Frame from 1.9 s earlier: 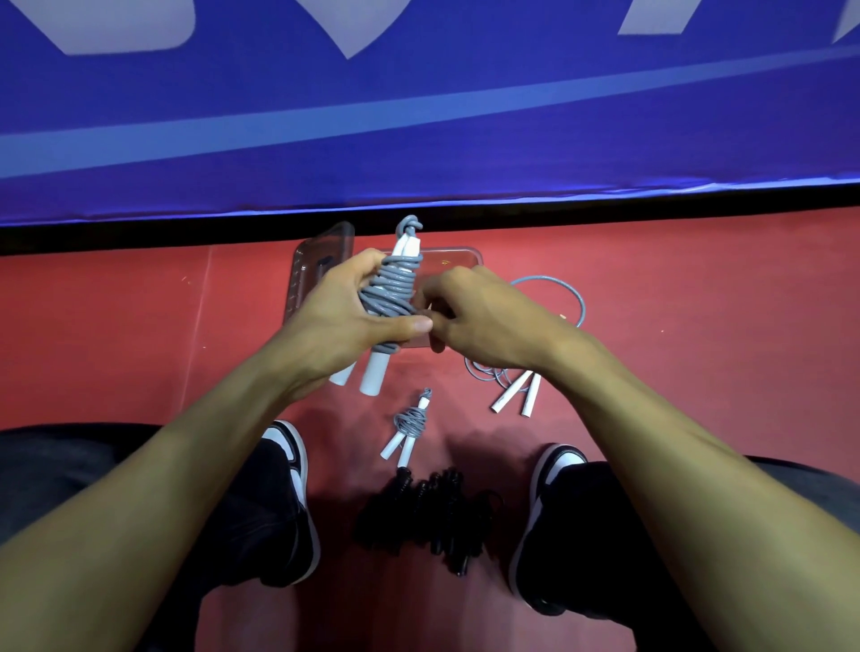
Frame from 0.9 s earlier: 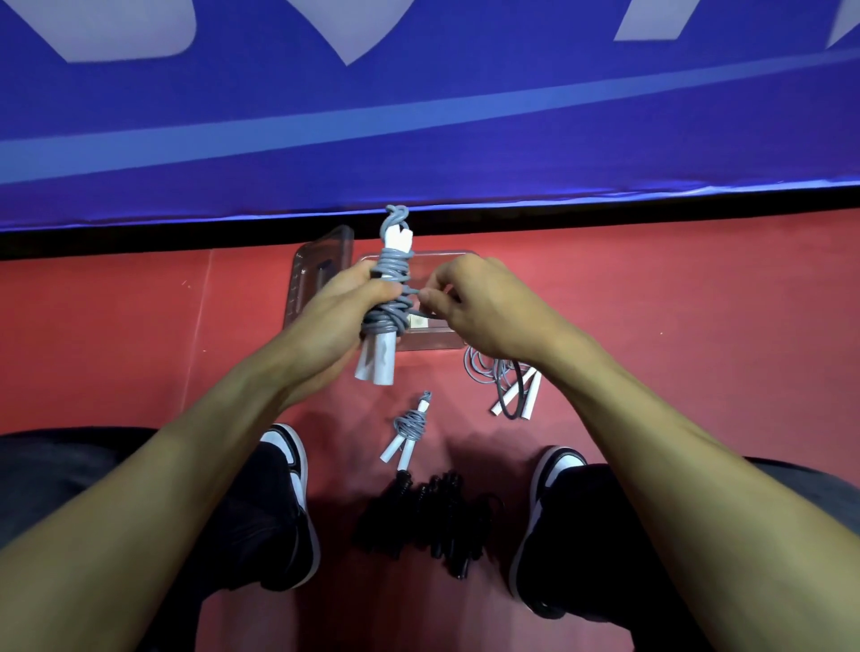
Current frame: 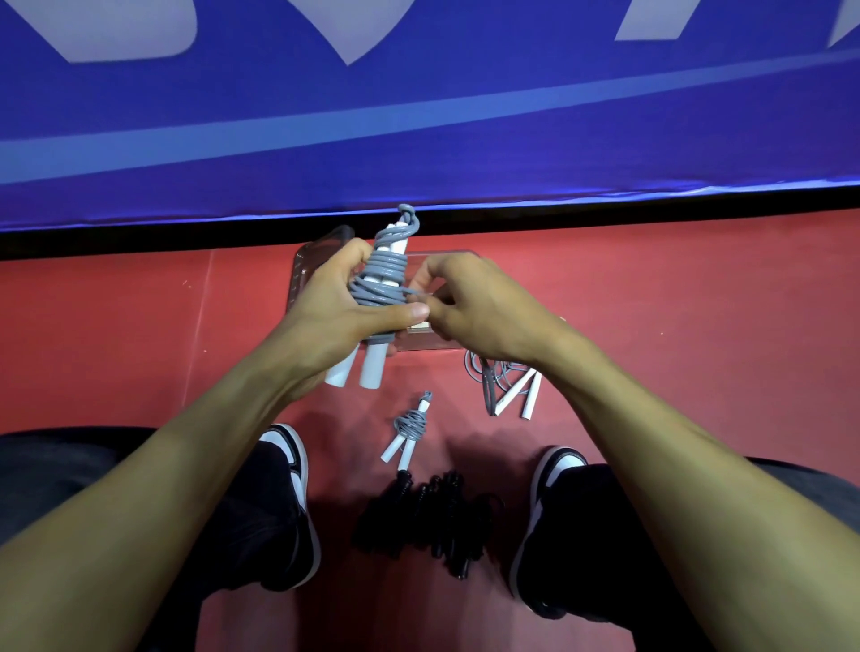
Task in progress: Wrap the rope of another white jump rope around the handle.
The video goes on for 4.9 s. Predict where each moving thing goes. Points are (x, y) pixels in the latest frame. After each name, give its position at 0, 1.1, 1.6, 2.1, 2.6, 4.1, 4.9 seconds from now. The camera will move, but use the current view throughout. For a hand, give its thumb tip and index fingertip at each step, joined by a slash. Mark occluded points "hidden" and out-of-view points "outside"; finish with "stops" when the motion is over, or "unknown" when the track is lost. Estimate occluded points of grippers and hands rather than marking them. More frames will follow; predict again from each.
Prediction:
white jump rope with gray cord: (380, 289) (387, 289) (398, 295) (377, 290) (389, 295) (423, 346) (431, 410)
left hand: (429, 314)/(401, 277) (427, 316)/(401, 285) (416, 302)/(422, 280) (424, 326)/(404, 279) (428, 320)/(411, 293) (437, 356)/(433, 338) (424, 415)/(424, 404)
right hand: (418, 301)/(417, 308) (420, 310)/(432, 315) (418, 309)/(433, 303) (416, 300)/(427, 310) (428, 290)/(437, 310) (446, 352)/(441, 365) (435, 400)/(439, 415)

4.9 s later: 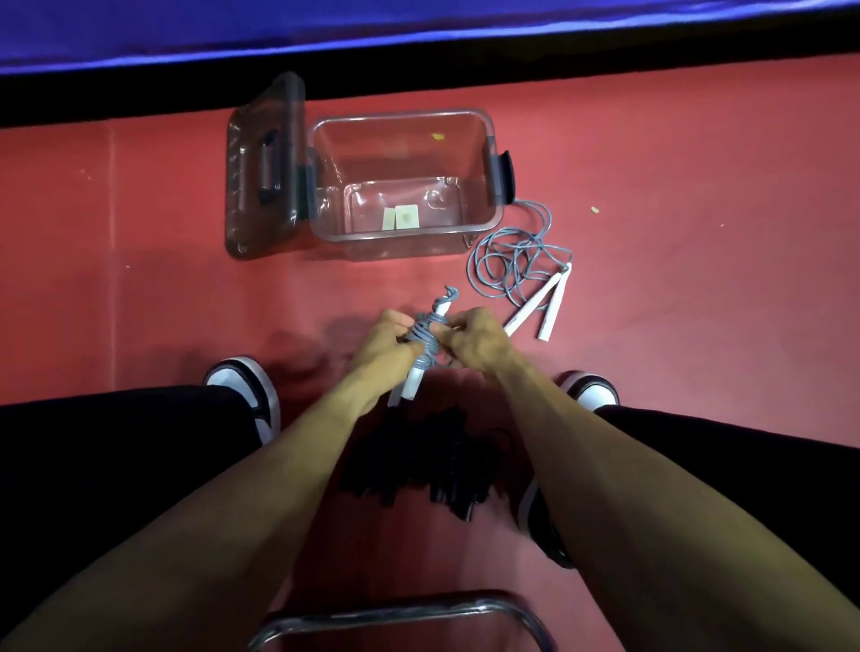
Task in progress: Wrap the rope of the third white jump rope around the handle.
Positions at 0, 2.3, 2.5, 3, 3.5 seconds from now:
white jump rope with gray cord: (425, 341) (440, 364) stops
white jump rope with gray cord: (531, 278) (524, 287) (515, 301) (508, 311) (506, 311)
left hand: (415, 349)/(416, 335) (453, 335)/(463, 318) (459, 340)/(468, 326) stops
right hand: (431, 327)/(435, 346) (496, 347)/(502, 347) (473, 356)/(484, 363) (472, 354)/(476, 351) (471, 351)/(465, 349)

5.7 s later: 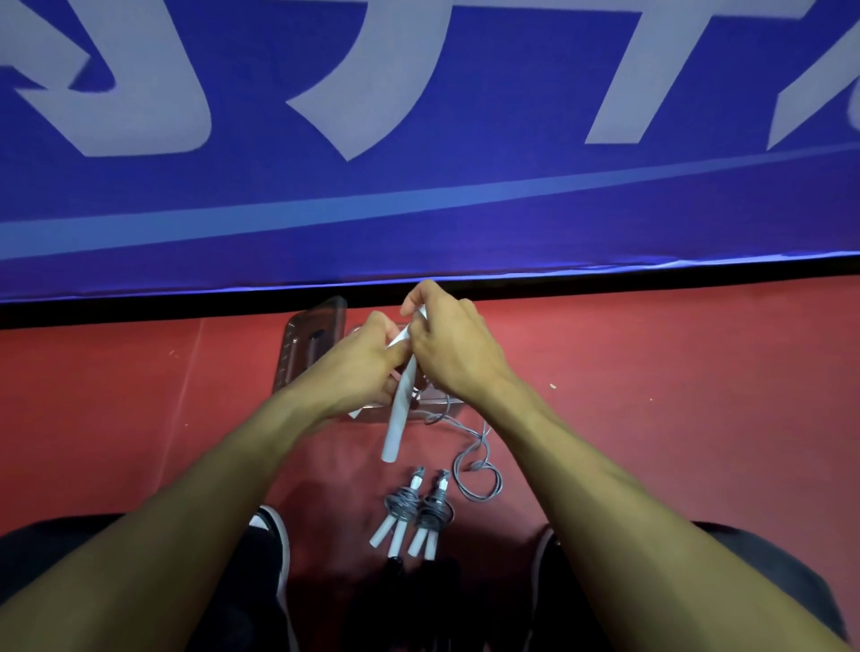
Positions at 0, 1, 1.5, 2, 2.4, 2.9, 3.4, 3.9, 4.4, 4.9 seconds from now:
white jump rope with gray cord: (406, 383) (385, 324) (383, 342) (395, 335) (405, 347) (415, 349) (408, 336) (404, 335) (399, 346) (401, 350)
left hand: (418, 332)/(403, 343) (410, 285)/(425, 323) (406, 298)/(405, 342) (401, 291)/(431, 338) (428, 335)/(431, 344) (405, 348)/(415, 355) (432, 340)/(415, 365) (424, 347)/(416, 362) (419, 310)/(424, 350) (424, 301)/(409, 357)
right hand: (422, 323)/(407, 317) (437, 282)/(429, 307) (428, 273)/(421, 308) (441, 277)/(447, 313) (442, 272)/(422, 307) (433, 276)/(419, 310) (419, 284)/(408, 317) (415, 284)/(412, 305) (429, 267)/(440, 296) (441, 266)/(450, 303)

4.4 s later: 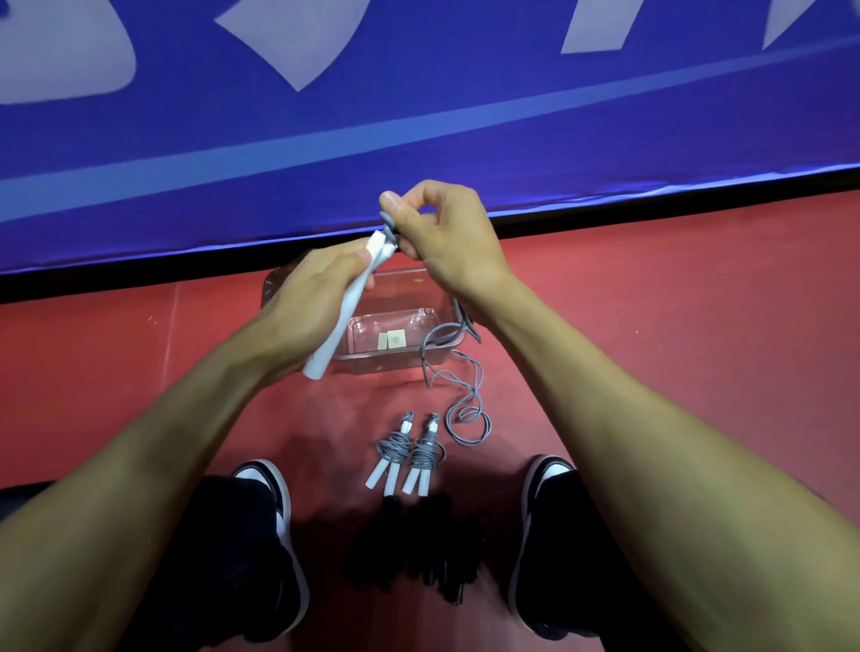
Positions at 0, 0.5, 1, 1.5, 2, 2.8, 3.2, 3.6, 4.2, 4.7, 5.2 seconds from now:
white jump rope with gray cord: (356, 285) (357, 289) (383, 286) (355, 300) (346, 286) (355, 274) (356, 282) (357, 283) (347, 275) (360, 275) (345, 268)
left hand: (372, 245)/(383, 288) (375, 233)/(367, 296) (404, 270)/(389, 297) (398, 264)/(398, 266) (381, 258)/(388, 289) (381, 250)/(382, 289) (368, 236)/(376, 296) (388, 266)/(363, 289) (347, 234)/(374, 293) (373, 243)/(377, 285) (380, 258)/(357, 274)
right hand: (382, 197)/(397, 229) (394, 195)/(406, 235) (380, 193)/(396, 228) (388, 181)/(399, 224) (391, 235)/(385, 259) (368, 220)/(390, 265) (374, 201)/(393, 254) (358, 210)/(400, 277) (369, 206)/(397, 263) (370, 204)/(383, 278) (354, 225)/(384, 291)

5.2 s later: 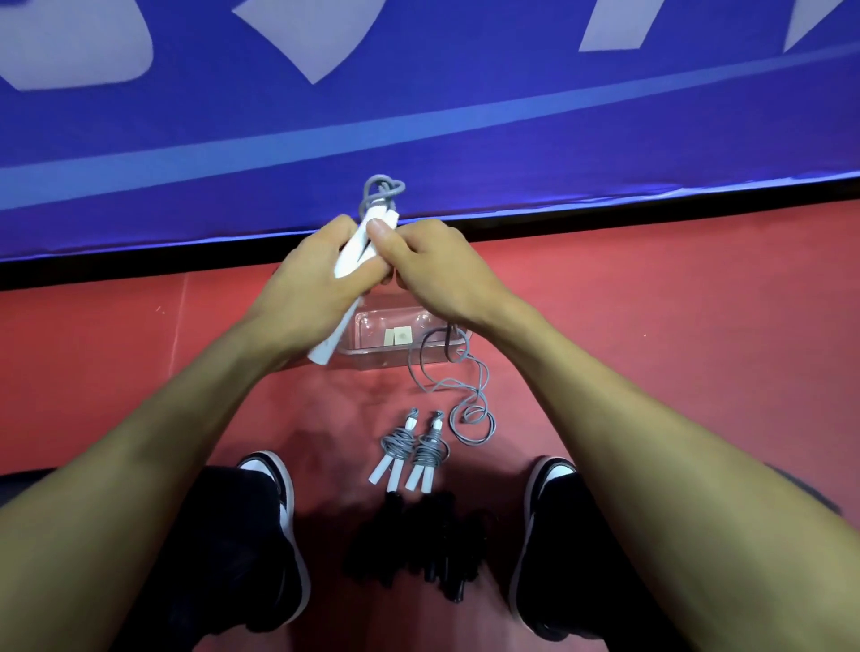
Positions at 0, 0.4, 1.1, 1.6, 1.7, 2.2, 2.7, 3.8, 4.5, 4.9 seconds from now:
white jump rope with gray cord: (359, 262) (356, 272) (362, 270) (376, 262) (372, 266) (379, 259) (373, 268) (373, 268) (377, 252) (382, 256)
left hand: (395, 252)/(371, 269) (390, 260)/(393, 282) (392, 280)/(395, 289) (399, 249)/(398, 287) (368, 229)/(398, 296) (391, 231)/(371, 286) (396, 281)/(348, 287) (412, 289)/(369, 274) (402, 249)/(401, 273) (375, 259)/(391, 283)
right hand: (370, 219)/(397, 286) (372, 228)/(401, 289) (363, 211)/(395, 284) (378, 211)/(402, 274) (380, 212)/(410, 277) (388, 197)/(405, 273) (371, 229)/(408, 290) (365, 233)/(409, 292) (372, 219)/(404, 285) (379, 212)/(405, 275)

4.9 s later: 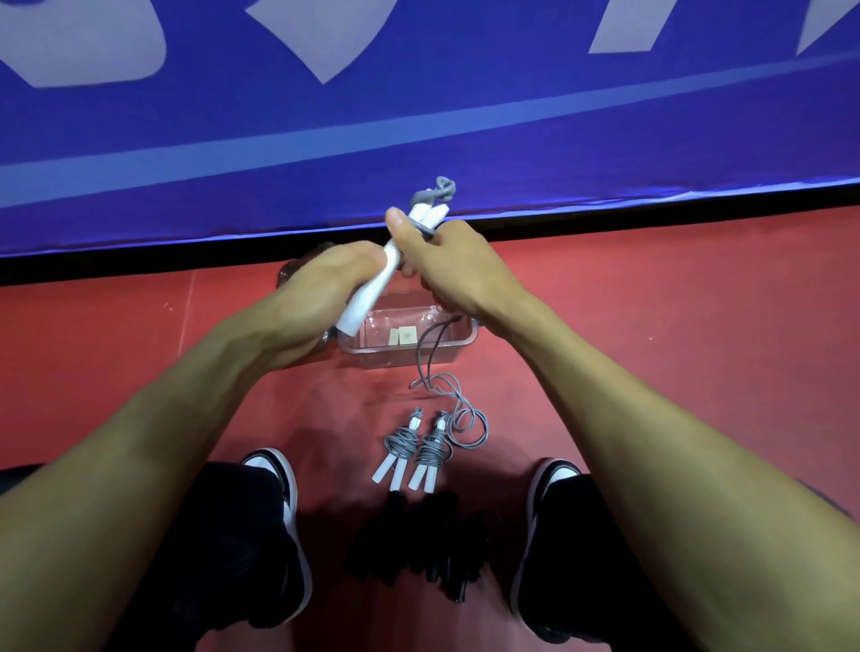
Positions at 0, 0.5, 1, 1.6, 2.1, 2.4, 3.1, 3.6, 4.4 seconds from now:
white jump rope with gray cord: (391, 255) (389, 262) (390, 259) (394, 251) (385, 261) (373, 261) (394, 248) (396, 252) (393, 244)
left hand: (384, 258)/(399, 282) (403, 293)/(415, 289) (416, 283)/(416, 261) (390, 247)/(394, 277) (413, 281)/(376, 277) (400, 286)/(384, 274) (394, 265)/(416, 239) (419, 291)/(398, 250) (408, 286)/(406, 278)
right hand: (389, 212)/(413, 275) (365, 242)/(390, 289) (378, 235)/(421, 288) (389, 214)/(404, 279) (372, 230)/(405, 287) (368, 241)/(406, 304) (386, 214)/(400, 286) (378, 221)/(407, 292) (380, 226)/(424, 288)

